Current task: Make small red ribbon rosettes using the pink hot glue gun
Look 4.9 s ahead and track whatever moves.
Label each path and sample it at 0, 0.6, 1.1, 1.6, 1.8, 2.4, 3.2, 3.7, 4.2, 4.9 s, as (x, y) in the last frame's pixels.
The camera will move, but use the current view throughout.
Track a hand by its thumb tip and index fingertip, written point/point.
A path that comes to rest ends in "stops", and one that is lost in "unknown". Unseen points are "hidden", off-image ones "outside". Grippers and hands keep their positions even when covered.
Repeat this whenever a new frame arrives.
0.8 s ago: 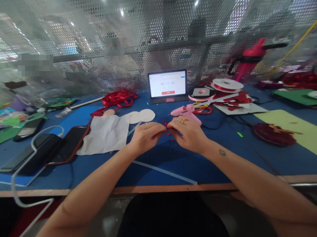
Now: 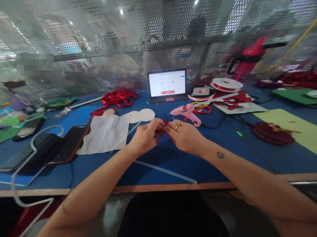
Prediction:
small red ribbon rosette: (164, 128) (161, 127) (152, 124) (163, 133) (165, 134) (156, 126) (152, 126) (152, 124) (162, 141) (161, 141)
pink hot glue gun: (186, 110) (186, 110) (186, 110) (186, 110) (186, 110) (186, 110) (186, 110) (186, 110) (186, 110) (175, 126)
left hand: (162, 131)/(164, 127) (159, 128)/(160, 130) (151, 114)/(149, 116) (166, 131)/(165, 131) (167, 133)/(166, 134) (159, 123)/(158, 121) (152, 126)/(154, 126) (153, 125)/(154, 126) (158, 139)/(160, 141) (159, 139)/(155, 138)
right hand: (170, 132)/(165, 133) (176, 123)/(170, 123) (176, 119)/(172, 117) (167, 129)/(166, 128) (168, 129)/(167, 130) (174, 119)/(171, 121) (187, 126)/(197, 133) (192, 122)/(195, 117) (185, 116)/(192, 119) (180, 134)/(192, 133)

